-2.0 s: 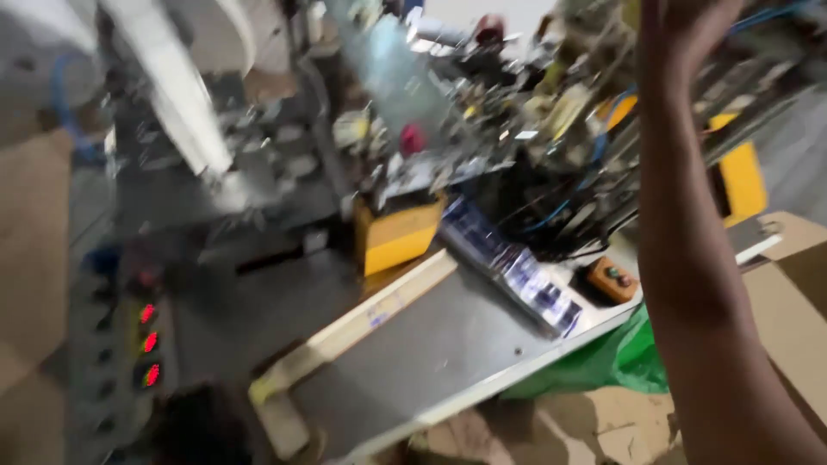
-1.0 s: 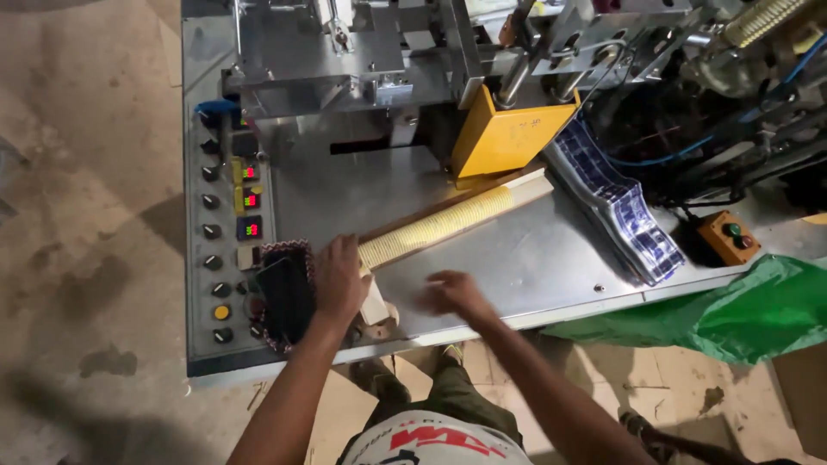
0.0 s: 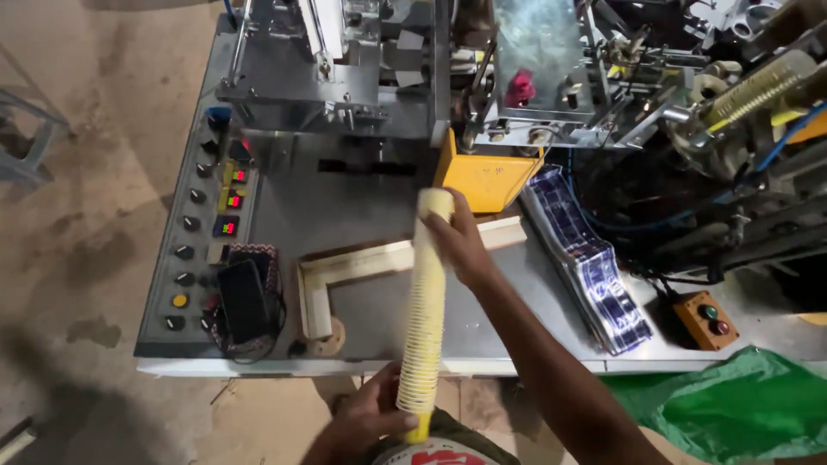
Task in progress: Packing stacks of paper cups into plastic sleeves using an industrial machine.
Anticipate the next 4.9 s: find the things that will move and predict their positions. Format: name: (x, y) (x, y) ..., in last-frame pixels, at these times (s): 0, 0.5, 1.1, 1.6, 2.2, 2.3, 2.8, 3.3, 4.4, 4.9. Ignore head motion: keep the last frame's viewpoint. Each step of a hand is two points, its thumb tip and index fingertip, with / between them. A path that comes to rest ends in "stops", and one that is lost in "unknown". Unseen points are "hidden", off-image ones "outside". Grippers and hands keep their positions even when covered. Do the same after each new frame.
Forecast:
long stack of yellow paper cups: (425, 310) (375, 343) (377, 330) (379, 331) (368, 328) (368, 331) (369, 332) (370, 327) (375, 327) (378, 326)
left hand: (412, 418)/(413, 367) (339, 288)/(389, 264) (349, 263)/(397, 261) (354, 262)/(399, 261) (342, 260)/(389, 260) (341, 262)/(386, 261) (340, 264)/(389, 264) (340, 260)/(384, 261) (347, 259)/(392, 260) (352, 260)/(391, 255)
right hand: (431, 213)/(441, 192) (380, 226)/(383, 194) outside outside outside/(389, 451) outside/(389, 452) (401, 462)/(389, 440) (401, 444)/(389, 425) (407, 422)/(396, 404) (411, 412)/(398, 396)

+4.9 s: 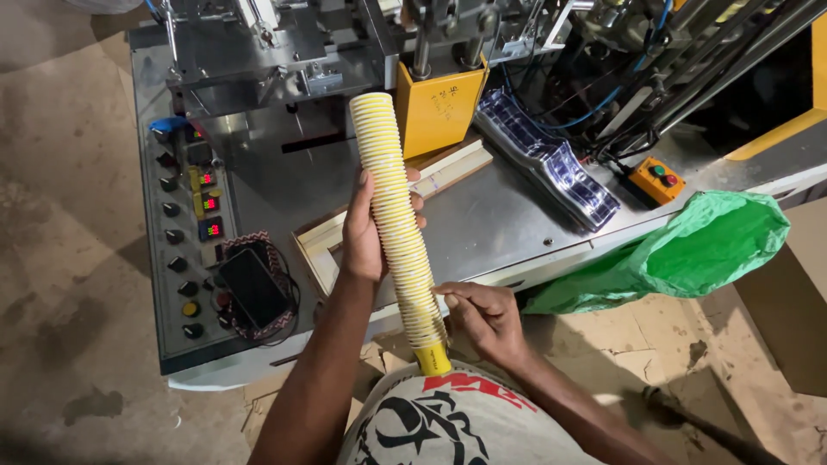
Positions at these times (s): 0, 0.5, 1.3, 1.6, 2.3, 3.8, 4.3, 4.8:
long stack of yellow paper cups: (401, 232) (402, 232) (404, 233) (406, 234) (409, 234) (416, 241) (418, 239) (422, 239)
left hand: (361, 175)/(393, 166) (362, 176)/(397, 166) (367, 176)/(395, 163) (369, 176)/(398, 163) (372, 177)/(403, 166) (381, 181)/(414, 173) (385, 179)/(419, 172) (391, 180)/(423, 170)
right hand: (451, 298)/(436, 291) (448, 292)/(434, 285) (450, 284)/(435, 277) (448, 279)/(434, 273) (450, 278)/(437, 271) (456, 264)/(441, 254) (455, 254)/(442, 247) (457, 250)/(445, 242)

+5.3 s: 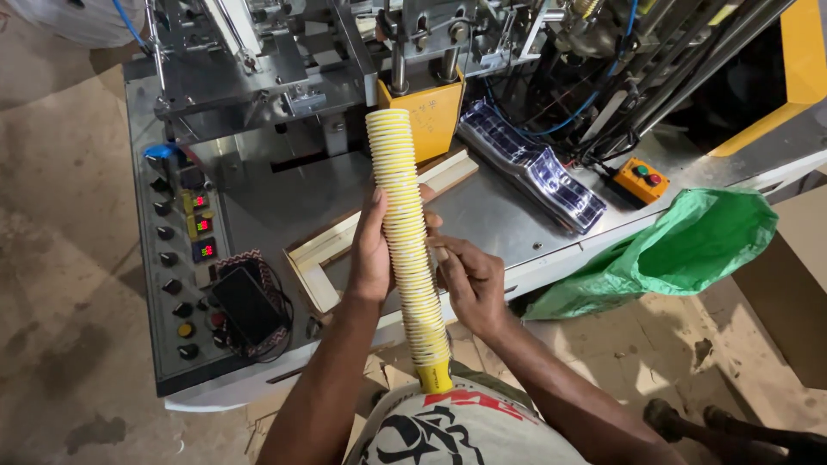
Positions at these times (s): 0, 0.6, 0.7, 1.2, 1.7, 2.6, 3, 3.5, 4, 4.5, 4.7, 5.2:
long stack of yellow paper cups: (408, 249) (417, 257) (418, 258) (417, 261) (446, 277) (691, 328) (723, 336) (684, 312) (633, 291) (644, 275) (715, 325) outside
left hand: (375, 193)/(409, 182) (386, 200)/(421, 187) (387, 200)/(422, 188) (386, 201)/(421, 189) (421, 215)/(452, 196) (716, 265)/(735, 257) (755, 275)/(767, 267) (715, 247)/(738, 242) (661, 226)/(688, 225) (645, 244)/(666, 271) (716, 277)/(747, 317) outside
right hand: (444, 253)/(430, 244) (451, 252)/(439, 245) (450, 251)/(439, 244) (449, 247)/(436, 239) (479, 262)/(467, 252) (727, 329)/(716, 315) (759, 332)/(749, 317) (726, 307)/(716, 293) (679, 285)/(673, 271) (689, 312)/(710, 293) (750, 349)/(776, 338) outside

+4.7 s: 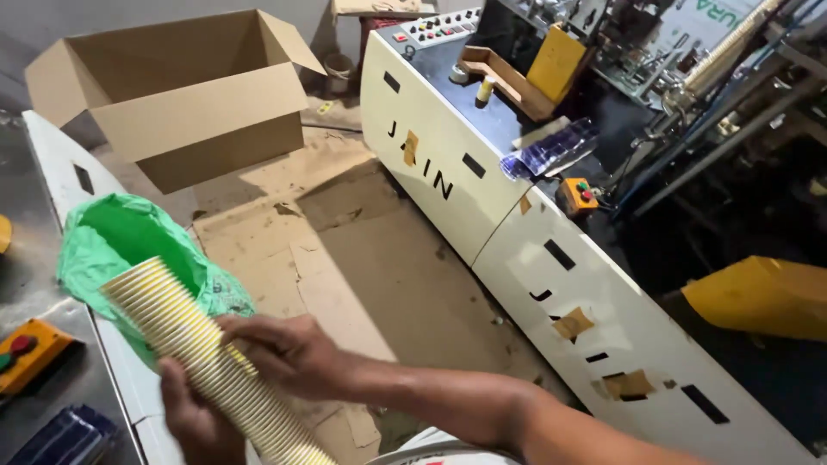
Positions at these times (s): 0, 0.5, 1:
long stack of yellow paper cups: (217, 372) (352, 249) (397, 156)
left hand: (156, 364)/(210, 326) (330, 214)/(330, 181) (385, 129)/(387, 116)
right hand: (239, 353)/(223, 333) (365, 226)/(354, 212) (407, 137)/(403, 121)

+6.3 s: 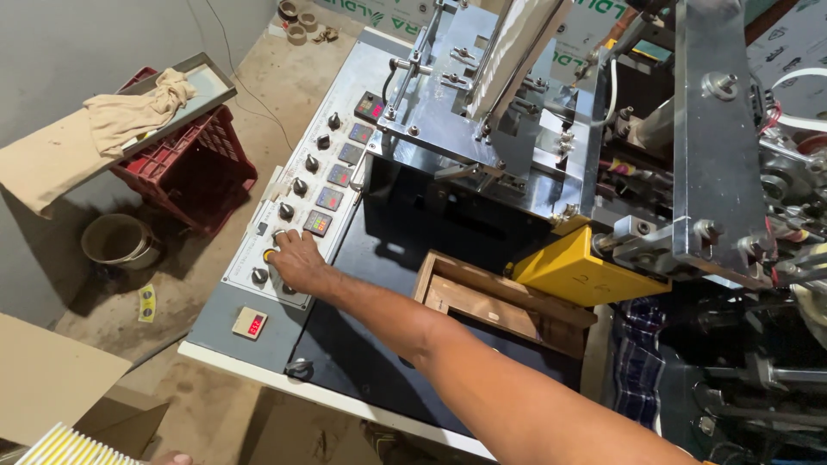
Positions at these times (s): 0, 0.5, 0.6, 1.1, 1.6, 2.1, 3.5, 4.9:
right hand: (281, 266)/(272, 260) (283, 263)/(275, 258) (283, 262)/(274, 257) (268, 342)/(247, 335) outside outside unknown

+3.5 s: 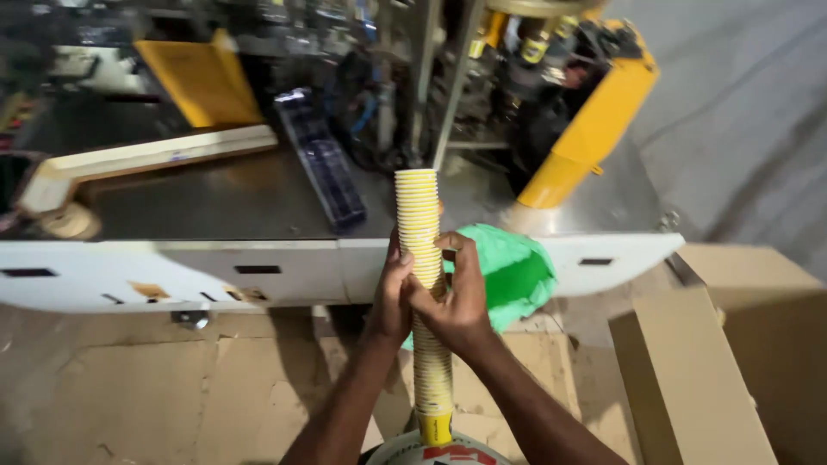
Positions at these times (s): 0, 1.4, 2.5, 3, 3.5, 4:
long stack of yellow paper cups: (428, 304) (229, 189) (119, 154) (93, 147) (125, 157) (118, 159)
left hand: (408, 258)/(420, 214) (149, 213)/(135, 188) (63, 179)/(40, 143) (94, 184)/(79, 150) (84, 173)/(74, 143) (70, 177)/(56, 144)
right hand: (414, 275)/(438, 243) (244, 141)/(260, 130) (188, 169)/(197, 152) (203, 202)/(203, 199) (184, 159)/(193, 142) (192, 157)/(198, 149)

